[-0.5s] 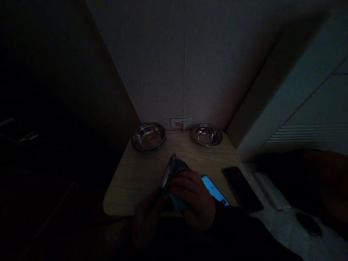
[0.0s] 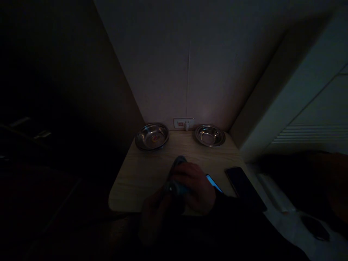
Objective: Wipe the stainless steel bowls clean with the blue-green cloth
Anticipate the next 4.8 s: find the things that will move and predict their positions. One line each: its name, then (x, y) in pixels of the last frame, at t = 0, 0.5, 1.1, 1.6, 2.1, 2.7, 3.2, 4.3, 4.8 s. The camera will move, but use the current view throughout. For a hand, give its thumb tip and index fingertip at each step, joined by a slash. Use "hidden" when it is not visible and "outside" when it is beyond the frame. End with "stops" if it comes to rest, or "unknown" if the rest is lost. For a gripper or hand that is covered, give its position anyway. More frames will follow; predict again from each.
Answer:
stainless steel bowl: (174, 191) (174, 189) (169, 176) (169, 175) (170, 176) (166, 177) (173, 177) (173, 182) (175, 181)
blue-green cloth: (179, 185) (181, 182) (193, 154) (194, 165) (193, 172) (180, 178) (184, 164) (179, 167) (180, 162)
left hand: (171, 191)/(174, 188) (170, 190)/(172, 189) (163, 182)/(163, 176) (161, 186)/(160, 178) (164, 180)/(166, 179) (162, 182)/(166, 180) (169, 183)/(173, 182) (170, 187)/(175, 188) (169, 189)/(171, 189)
right hand: (180, 184)/(168, 175) (179, 182)/(167, 173) (198, 143)/(196, 146) (202, 155)/(200, 158) (201, 161)/(198, 163) (178, 183)/(174, 171) (179, 176)/(175, 164) (175, 174)/(173, 160) (175, 172)/(173, 160)

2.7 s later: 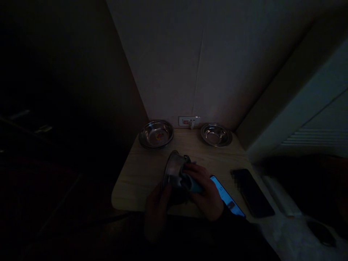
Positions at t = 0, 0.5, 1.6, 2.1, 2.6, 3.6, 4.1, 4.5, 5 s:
stainless steel bowl: (173, 178) (181, 178) (181, 184) (183, 182) (179, 182) (175, 178) (178, 185) (186, 188) (182, 191)
blue-green cloth: (189, 180) (193, 165) (187, 168) (189, 163) (195, 173) (190, 182) (189, 176) (191, 165) (188, 176)
left hand: (170, 183)/(173, 181) (177, 184)/(180, 183) (178, 188)/(183, 190) (177, 191)/(178, 191) (170, 191)/(169, 187) (174, 187)/(176, 183) (177, 192)/(181, 189) (181, 195)/(184, 192) (181, 196)/(184, 196)
right hand: (187, 185)/(183, 172) (188, 178)/(183, 165) (184, 175)/(181, 161) (183, 174)/(181, 161) (194, 165)/(190, 163) (187, 189)/(182, 172) (184, 184)/(183, 165) (183, 178)/(183, 162) (183, 181)/(183, 161)

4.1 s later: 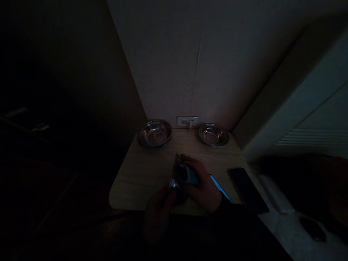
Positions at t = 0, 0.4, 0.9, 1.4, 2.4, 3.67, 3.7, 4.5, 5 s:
stainless steel bowl: (176, 184) (184, 187) (180, 190) (180, 185) (178, 187) (178, 195) (178, 191) (174, 193) (170, 191)
blue-green cloth: (186, 175) (189, 164) (186, 175) (196, 173) (187, 176) (185, 184) (186, 182) (178, 179) (177, 179)
left hand: (175, 190)/(179, 188) (179, 193)/(182, 191) (179, 195)/(182, 194) (172, 194)/(169, 181) (176, 190)/(174, 180) (176, 191)/(179, 182) (176, 191)/(178, 182) (172, 189)/(173, 180) (167, 190)/(170, 182)
right hand: (182, 182)/(181, 164) (181, 177)/(181, 161) (181, 179)/(181, 161) (191, 170)/(188, 162) (182, 178)/(181, 162) (186, 193)/(174, 177) (186, 192)/(174, 176) (179, 191)/(169, 174) (175, 201)/(165, 184)

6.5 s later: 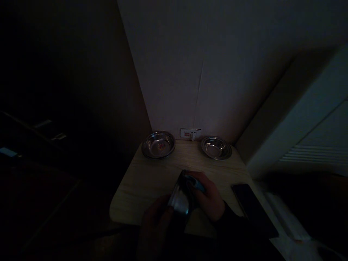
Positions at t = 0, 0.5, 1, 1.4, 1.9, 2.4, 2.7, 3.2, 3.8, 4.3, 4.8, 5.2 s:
stainless steel bowl: (179, 201) (180, 197) (179, 201) (177, 195) (176, 195) (174, 194) (174, 194) (176, 194) (178, 196) (179, 206) (181, 208) (184, 203)
blue-green cloth: (191, 185) (197, 183) (190, 201) (191, 190) (188, 195) (187, 196) (188, 195) (189, 194) (189, 194) (188, 195) (188, 197) (191, 192)
left hand: (170, 204)/(172, 198) (169, 198)/(170, 196) (173, 199)/(175, 198) (170, 197)/(171, 196) (169, 199)/(171, 197) (170, 197)/(172, 195) (172, 195)/(174, 194) (172, 197)/(173, 195) (176, 198)/(178, 196) (177, 200)/(181, 197) (179, 206)/(182, 196) (179, 204)/(183, 199)
right hand: (191, 185)/(184, 175) (194, 182)/(189, 173) (189, 204)/(179, 192) (190, 203)/(180, 191) (187, 209)/(177, 195) (187, 211)/(177, 197) (190, 211)/(179, 196) (193, 214)/(182, 198) (193, 212)/(181, 197) (192, 210)/(180, 195) (190, 210)/(177, 195) (189, 209)/(177, 194)

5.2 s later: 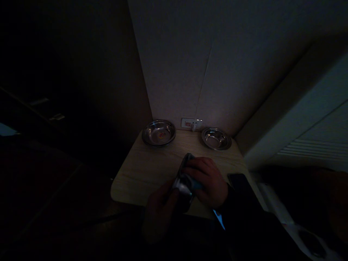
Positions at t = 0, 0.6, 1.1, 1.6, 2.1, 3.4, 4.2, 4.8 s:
stainless steel bowl: (183, 188) (180, 179) (176, 182) (178, 187) (180, 186) (179, 187) (181, 184) (179, 184)
blue-green cloth: (191, 178) (205, 170) (188, 179) (188, 176) (190, 171) (190, 186) (193, 176) (194, 178)
left hand: (178, 189)/(182, 185) (168, 194)/(168, 186) (173, 186)/(175, 182) (173, 186)/(177, 184) (173, 187)/(177, 184) (175, 190)/(178, 186) (173, 188)/(176, 183) (172, 189)/(173, 185)
right hand: (188, 193)/(177, 179) (207, 163)/(200, 159) (189, 189)/(179, 175) (184, 184)/(175, 170) (186, 184)/(175, 172) (191, 191)/(182, 176) (189, 189)/(178, 178) (191, 186)/(182, 175)

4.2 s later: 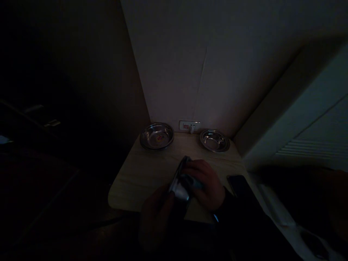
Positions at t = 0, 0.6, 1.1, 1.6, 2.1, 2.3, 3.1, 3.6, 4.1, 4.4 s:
stainless steel bowl: (179, 188) (177, 188) (176, 186) (172, 187) (171, 188) (171, 188) (172, 185) (169, 179) stops
blue-green cloth: (191, 181) (192, 182) (203, 176) (201, 180) (200, 184) (198, 185) (185, 188) (180, 185) stops
left hand: (171, 193)/(174, 188) (170, 194)/(171, 190) (164, 194)/(165, 188) (165, 195)/(163, 186) (162, 192)/(162, 183) (164, 192)/(164, 181) (174, 195)/(174, 184) (171, 193)/(172, 186) stops
right hand: (187, 194)/(175, 182) (189, 190)/(180, 180) (210, 167)/(205, 166) unknown

